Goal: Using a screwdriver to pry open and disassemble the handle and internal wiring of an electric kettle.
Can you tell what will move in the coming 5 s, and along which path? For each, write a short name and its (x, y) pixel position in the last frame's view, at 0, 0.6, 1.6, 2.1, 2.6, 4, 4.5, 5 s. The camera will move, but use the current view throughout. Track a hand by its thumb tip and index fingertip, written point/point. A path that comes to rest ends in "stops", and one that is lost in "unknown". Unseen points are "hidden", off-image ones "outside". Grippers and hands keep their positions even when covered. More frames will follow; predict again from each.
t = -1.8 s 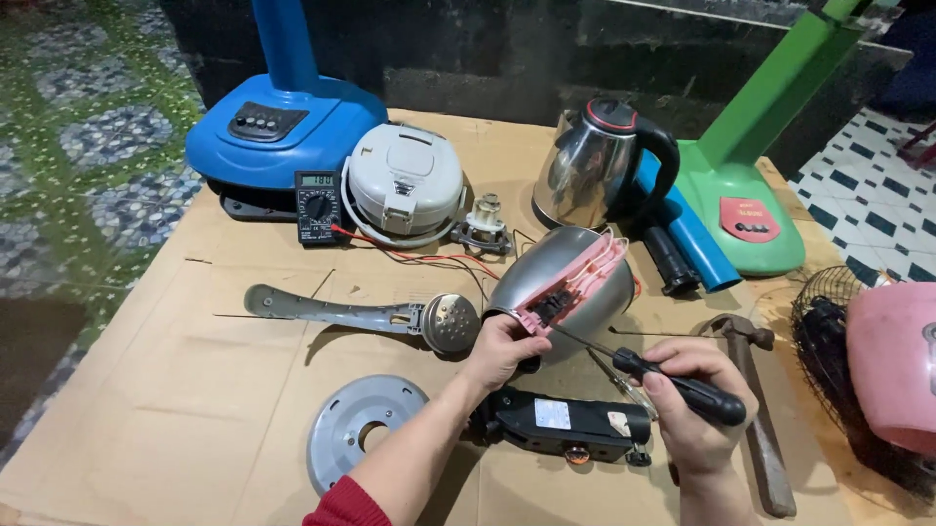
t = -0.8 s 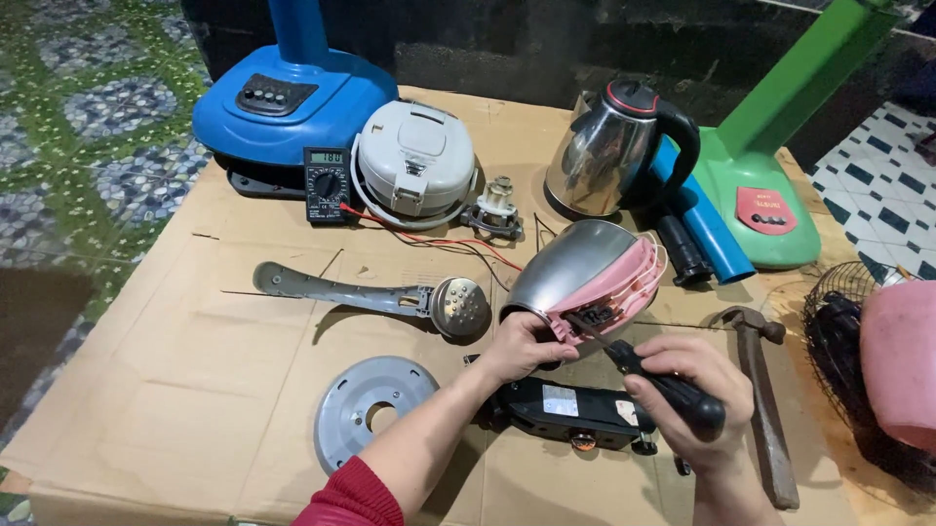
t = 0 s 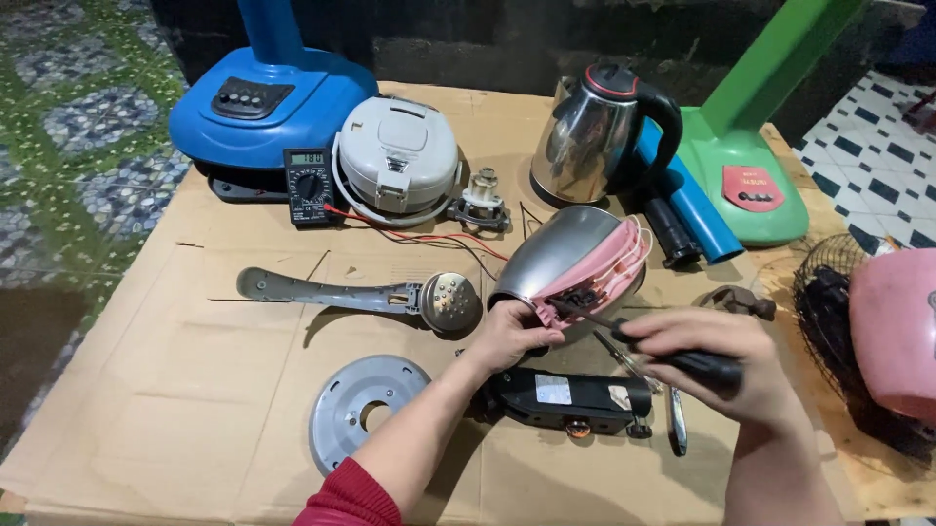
steel kettle with pink handle: (572, 275) (565, 270) (567, 269) (565, 267) (559, 259) (566, 273) (560, 267) (564, 275)
black-handled screwdriver: (658, 348) (645, 361) (634, 339) (627, 344) (769, 304) (638, 254) (626, 251) (650, 265)
left hand: (565, 337)/(549, 334) (563, 332)/(552, 327) (567, 335)/(560, 325) (546, 317)/(551, 318) (513, 281)/(529, 257) (500, 276)/(522, 260) (484, 253)/(506, 252) (503, 264)/(526, 259)
right hand: (641, 374)/(637, 354) (624, 353)/(647, 351) (610, 337)/(621, 332) (600, 344)/(612, 338) (769, 265)/(762, 282) (612, 267)/(610, 233) (592, 266)/(604, 233) (613, 281)/(623, 246)

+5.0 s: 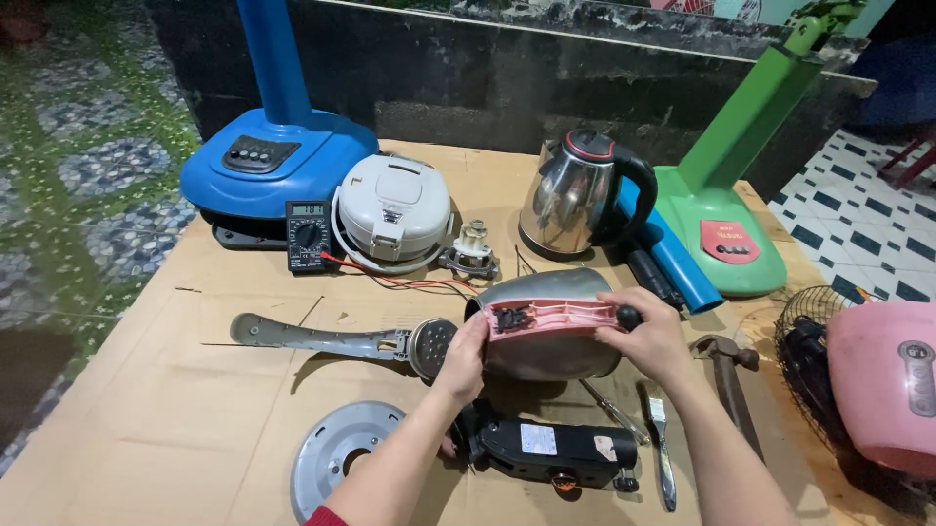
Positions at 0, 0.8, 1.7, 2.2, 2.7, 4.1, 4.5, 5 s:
steel kettle with pink handle: (546, 324) (550, 328) (553, 327) (560, 332) stops
black-handled screwdriver: (627, 316) (639, 335) (743, 351) (665, 426) (617, 417) (613, 362) (613, 375) (598, 375)
left hand: (486, 314)/(508, 309) (493, 319)/(518, 312) (501, 330)/(526, 315) (516, 350)/(529, 353) (525, 354)/(545, 340) (535, 362)/(551, 352) (538, 363)/(540, 371) (529, 354)/(541, 362)
right hand: (593, 331)/(601, 297) (602, 346)/(612, 310) (709, 336)/(712, 313) (668, 466)/(653, 410) (603, 418)/(607, 408) (607, 344)/(609, 360) (609, 366)/(604, 378) (576, 378)/(578, 384)

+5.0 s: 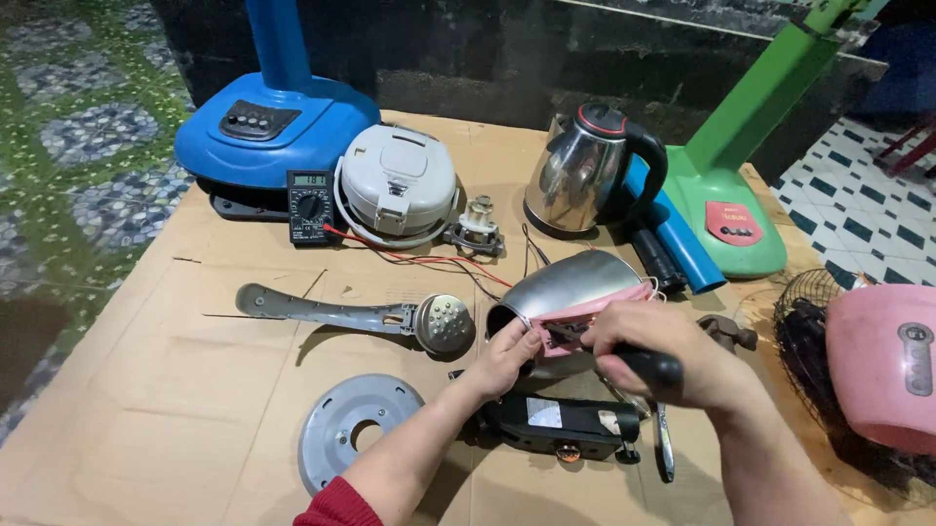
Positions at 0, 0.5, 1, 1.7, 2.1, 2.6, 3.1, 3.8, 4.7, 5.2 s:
steel kettle with pink handle: (573, 310) (574, 309) (574, 312) (573, 310) (579, 315) (583, 317) (581, 314) (573, 307) (598, 309) (590, 310)
black-handled screwdriver: (617, 354) (614, 355) (602, 352) (594, 345) (605, 353) (607, 354) (607, 354) (600, 332) (655, 320) (637, 329)
left hand: (537, 332)/(549, 340) (537, 331)/(541, 341) (538, 331)/(542, 341) (537, 333)/(543, 338) (547, 340)/(548, 348) (553, 343)/(551, 354) (552, 345)/(551, 354) (539, 326)/(545, 338) (588, 309)/(583, 323) (577, 318)/(573, 331)
right hand: (595, 356)/(595, 362) (598, 372)/(608, 338) (613, 372)/(630, 369) (638, 361)/(633, 374) (624, 371)/(638, 371) (652, 376)/(644, 377) (661, 381)/(650, 383) (651, 347)/(625, 345) (698, 324)/(694, 340) (676, 343)/(665, 348)

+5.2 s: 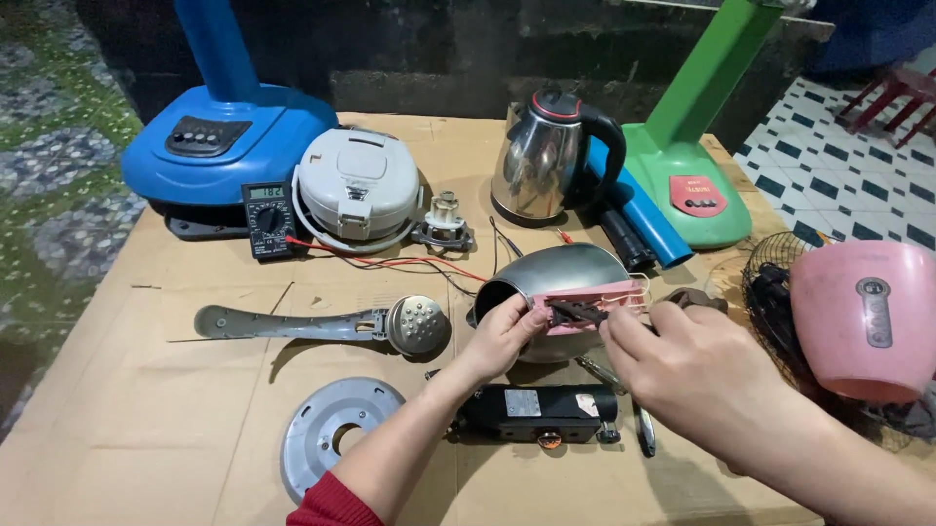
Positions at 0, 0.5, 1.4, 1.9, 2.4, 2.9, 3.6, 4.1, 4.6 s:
steel kettle with pink handle: (557, 300) (557, 305) (551, 306) (543, 304) (550, 304) (542, 267) (542, 308) (537, 312) (548, 319)
black-handled screwdriver: (597, 317) (598, 315) (614, 301) (602, 306) (655, 343) (408, 494) outside (683, 381) (661, 346)
left hand: (544, 309)/(543, 322) (546, 317)/(555, 313) (535, 326)/(536, 330) (526, 323)/(535, 325) (521, 315)/(537, 319) (504, 244)/(507, 262) (476, 293)/(499, 296) (469, 313)/(487, 296) (483, 323)/(507, 313)
right hand: (634, 327)/(625, 333) (662, 315)/(632, 328) (601, 328)/(595, 325) (590, 287)/(591, 281) (650, 344)/(658, 373) (419, 518)/(435, 514) outside (650, 362)/(649, 356) (627, 341)/(640, 295)

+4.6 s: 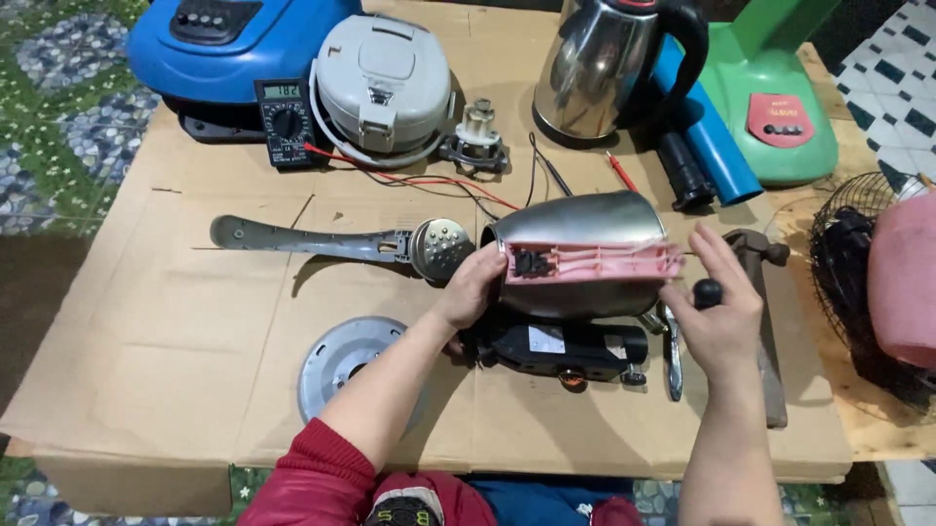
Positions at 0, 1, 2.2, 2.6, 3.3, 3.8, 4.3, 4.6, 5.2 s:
black-handled screwdriver: (705, 294) (797, 354) (640, 335) (614, 312) (590, 325) (612, 309) (599, 313) (598, 312) (613, 292)
left hand: (507, 253)/(534, 244) (534, 280)/(550, 283) (553, 297)/(553, 275) (555, 302)/(556, 280) (552, 292)/(552, 277) stops
right hand: (666, 285)/(691, 234) (763, 359)/(825, 310) (678, 386)/(661, 352) (606, 334)/(606, 318) (578, 350)/(584, 329) (590, 316)/(594, 312) (571, 322)/(578, 314) (570, 323)/(571, 313) (592, 303)/(586, 290)

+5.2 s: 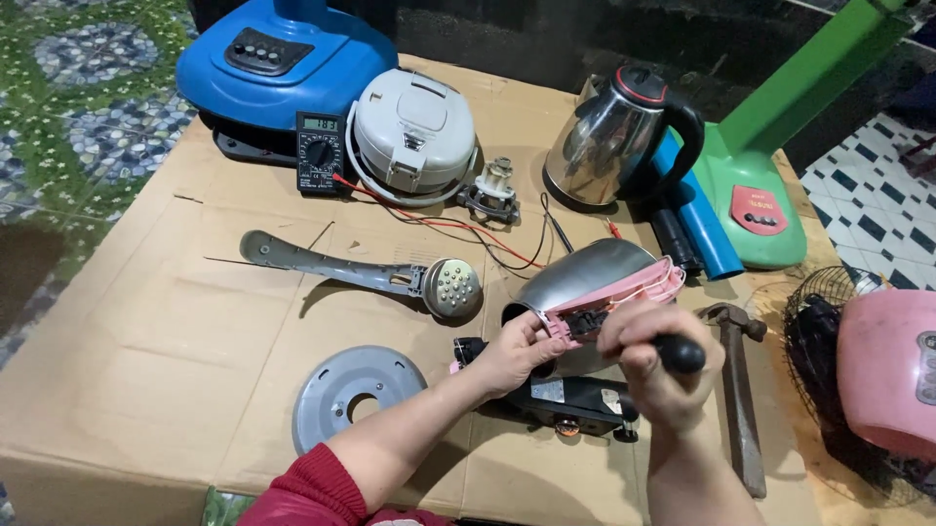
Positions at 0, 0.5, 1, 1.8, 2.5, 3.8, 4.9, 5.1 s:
black-handled screwdriver: (648, 345) (653, 348) (654, 344) (657, 341) (654, 342) (638, 329) (641, 370) (645, 378)
left hand: (566, 339)/(568, 326) (568, 344)/(563, 337) (564, 336)/(568, 324) (562, 330)/(563, 320) (558, 323)/(563, 325) (555, 323)/(559, 323) (551, 335)/(554, 333) (550, 334)/(555, 336)
right hand: (631, 352)/(618, 341) (660, 349)/(665, 337) (649, 375)/(643, 369) (691, 322)/(686, 322) (639, 367)/(632, 360) (626, 313)/(650, 275) (634, 388)/(624, 387) (634, 399)/(626, 394)

